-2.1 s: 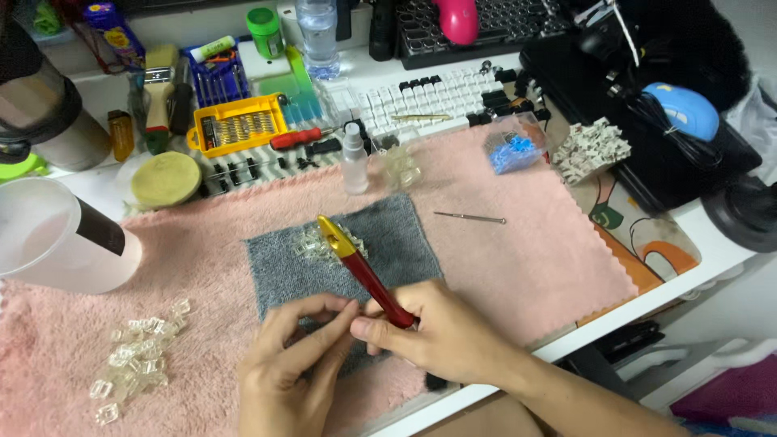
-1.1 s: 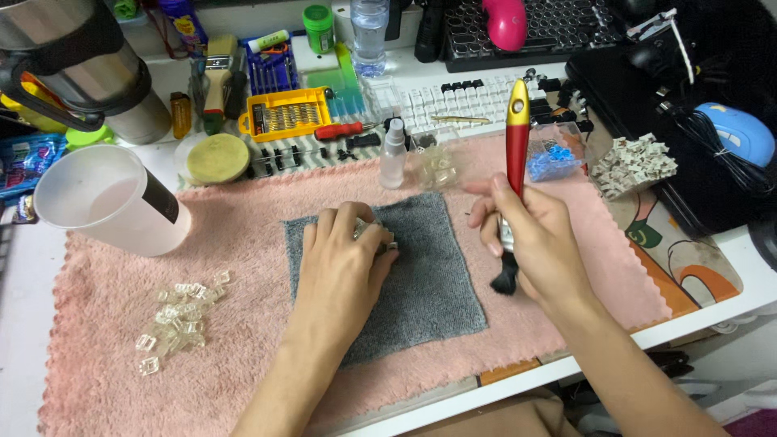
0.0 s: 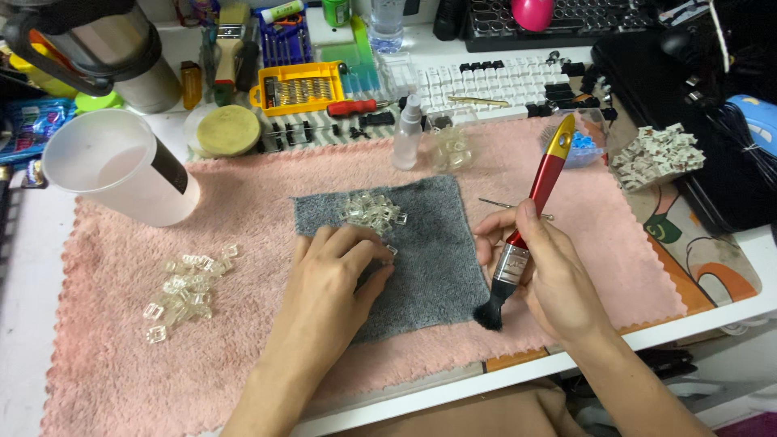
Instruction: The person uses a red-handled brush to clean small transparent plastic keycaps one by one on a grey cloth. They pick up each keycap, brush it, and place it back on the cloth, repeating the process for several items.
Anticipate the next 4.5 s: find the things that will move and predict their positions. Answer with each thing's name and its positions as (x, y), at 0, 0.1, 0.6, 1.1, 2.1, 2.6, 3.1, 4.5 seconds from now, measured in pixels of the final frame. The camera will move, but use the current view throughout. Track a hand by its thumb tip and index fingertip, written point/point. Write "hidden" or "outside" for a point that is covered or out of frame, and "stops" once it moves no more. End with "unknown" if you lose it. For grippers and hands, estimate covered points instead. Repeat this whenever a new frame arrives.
red-handled brush: (531, 216) (530, 217) (467, 245) (431, 245) (452, 360) (477, 312) (483, 296) (474, 338)
small transparent keycap: (391, 251) (389, 253) (386, 258) (362, 281) (375, 303) stops
left hand: (388, 271)/(386, 265) (384, 268)/(387, 260) (389, 271)/(386, 228) (358, 295)/(359, 250) (382, 314)/(365, 301) (386, 313)/(371, 305) (385, 312)/(371, 301) (385, 319)/(374, 305)
right hand: (524, 203)/(479, 234) (524, 205)/(478, 234) (440, 253)/(438, 288) (405, 254)/(417, 296) (400, 342)/(384, 320) (412, 315)/(401, 309) (414, 300)/(407, 286) (398, 333)/(385, 322)

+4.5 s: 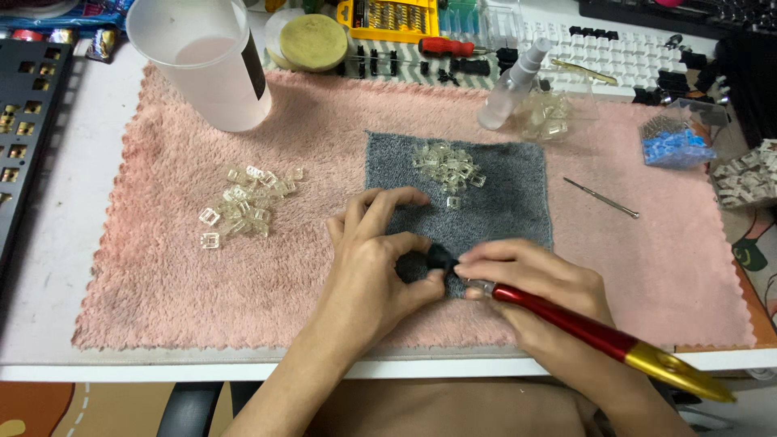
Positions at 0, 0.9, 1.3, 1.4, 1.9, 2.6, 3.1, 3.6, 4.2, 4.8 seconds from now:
red-handled brush: (559, 317) (568, 307) (628, 280) (627, 278) (626, 276) (634, 268) (649, 266) (640, 286) (630, 258) (586, 238)
small transparent keycap: (435, 262) (446, 260) (451, 246) (455, 242) (460, 246) (469, 275) (473, 278) (457, 256) (453, 255) (454, 268)
left hand: (443, 278)/(434, 262) (446, 275)/(438, 264) (452, 262)/(443, 242) (455, 260)/(447, 241) (456, 260)/(460, 243) (474, 289)/(460, 277) (473, 290)/(468, 276) (458, 268)/(457, 252) (452, 264)/(465, 258) (456, 284)/(450, 261)
right hand: (468, 294)/(456, 279) (499, 283)/(480, 270) (538, 253)/(527, 245) (535, 256)/(524, 253) (534, 262)/(524, 259) (535, 267)/(551, 265) (551, 272)/(563, 266) (541, 279)/(563, 271) (534, 256)/(544, 256) (539, 234)/(541, 245)

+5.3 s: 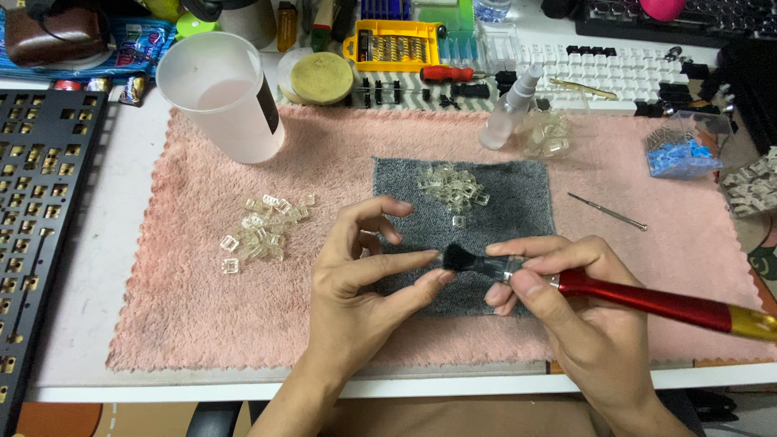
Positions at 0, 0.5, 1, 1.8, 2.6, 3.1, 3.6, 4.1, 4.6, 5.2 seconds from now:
red-handled brush: (601, 290) (562, 266) (530, 274) (644, 164) (632, 270) (571, 282) (550, 214) (550, 259) (544, 267) (603, 251)
small transparent keycap: (442, 262) (456, 268) (479, 280) hidden hidden hidden hidden hidden hidden hidden
small transparent keycap: (459, 221) (459, 221) (459, 221) (459, 221) (458, 280) (455, 284) (455, 278) (453, 276) stops
left hand: (447, 272)/(438, 253) (454, 286)/(450, 257) (473, 292)/(476, 270) (476, 236)/(441, 222) (460, 297)/(453, 262) (459, 294)/(448, 275) (464, 292)/(445, 277) (463, 296)/(443, 261) (461, 292)/(443, 259) (456, 283)/(446, 263)
right hand: (526, 279)/(535, 278) (495, 282)/(477, 270) (479, 285)/(476, 297) (607, 149)/(574, 159) (544, 273)/(540, 257) (490, 292)/(488, 273) (490, 242)/(490, 246) (485, 279)/(478, 266) (480, 274)/(475, 255) (540, 244)/(541, 238)

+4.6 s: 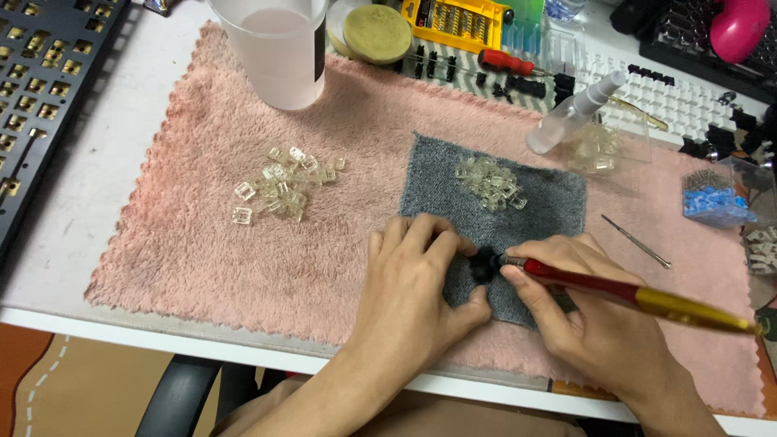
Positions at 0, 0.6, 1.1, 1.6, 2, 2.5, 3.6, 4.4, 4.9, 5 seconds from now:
red-handled brush: (583, 283) (647, 278) (647, 293) (581, 360) (588, 318) (629, 284) (654, 323) (631, 345) (629, 333) (628, 332)
small transparent keycap: (478, 269) (483, 268) (484, 273) (478, 272) (480, 275) (490, 277) (501, 274) (490, 265) stops
left hand: (483, 291)/(469, 252) (482, 280)/(475, 257) (479, 266)/(467, 263) (472, 287)/(479, 260) (474, 289)/(479, 263) (487, 294)/(483, 261) (501, 288)/(486, 265) (488, 275)/(476, 251) stops
right hand: (510, 276)/(508, 255) (579, 258)/(581, 251) (574, 275)/(571, 270) (531, 350)/(505, 312) (520, 311)/(506, 290) (564, 288)/(548, 274) (578, 308)/(588, 285) (537, 303)/(550, 294) stops

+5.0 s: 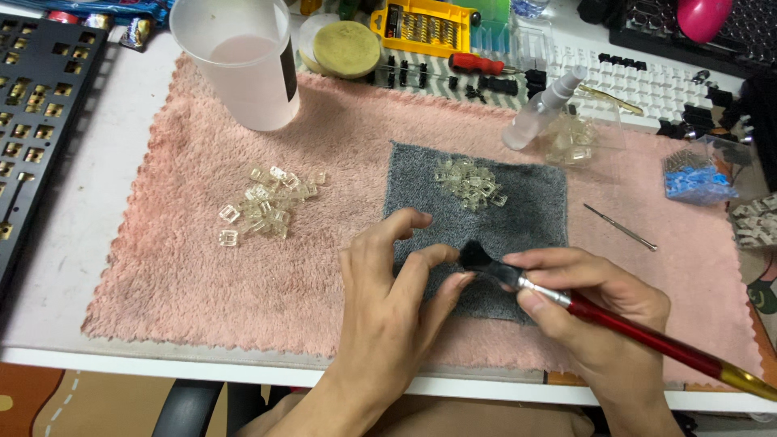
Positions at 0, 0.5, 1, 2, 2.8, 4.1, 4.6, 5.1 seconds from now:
red-handled brush: (611, 322) (603, 319) (608, 325) (611, 311) (604, 317) (621, 343) (614, 332) (616, 329)
left hand: (467, 274)/(450, 253) (465, 272)/(449, 251) (466, 274)/(457, 250) (470, 275)/(460, 255) stops
right hand: (520, 297)/(531, 287) (515, 295)/(523, 283) (515, 299)/(524, 290) (522, 298)/(533, 290) (510, 305)/(508, 299) (524, 310)/(525, 306) (522, 287)/(517, 280) (520, 296)/(517, 298)

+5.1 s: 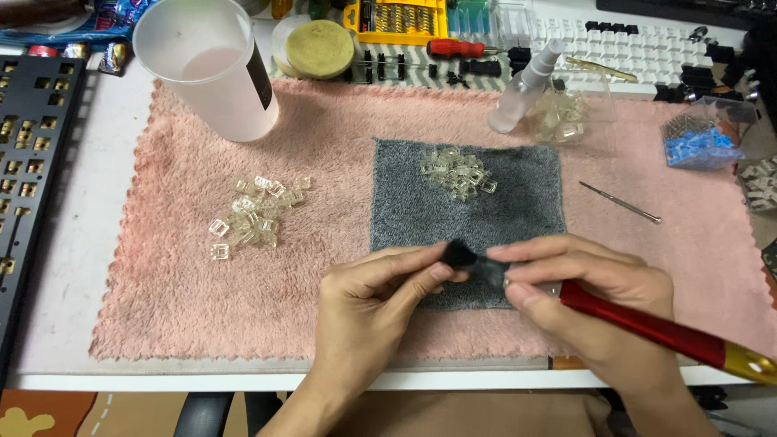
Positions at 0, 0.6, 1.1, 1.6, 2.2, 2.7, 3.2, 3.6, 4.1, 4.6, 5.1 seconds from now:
red-handled brush: (609, 312) (626, 311) (619, 299) (607, 309) (552, 290) (684, 128) (692, 182) (693, 221) (645, 318) (632, 334) (624, 328)
small transparent keycap: (447, 259) (450, 253) (438, 248) (449, 252) (471, 289) hidden hidden hidden hidden hidden hidden
small transparent keycap: hidden hidden hidden hidden hidden hidden hidden (427, 180) (463, 242) (463, 259) (470, 268)
left hand: (445, 274)/(451, 248) (448, 267)/(452, 244) (430, 254)/(438, 239) (448, 270)/(457, 238) (468, 293)/(479, 276) (452, 258)/(459, 240) (448, 183)/(427, 176) (428, 192)/(426, 189) (470, 261)/(466, 232) (457, 272)/(461, 249) (462, 283)/(463, 256)
right hand: (510, 285)/(507, 288) (527, 279)/(528, 274) (533, 278)/(527, 275) (511, 280)/(504, 276) (482, 285)/(456, 276) (620, 100)/(584, 115) (633, 146)/(601, 142) (627, 188)/(588, 187) (535, 284)/(529, 258) (536, 301)/(529, 283) (525, 291)/(519, 275)

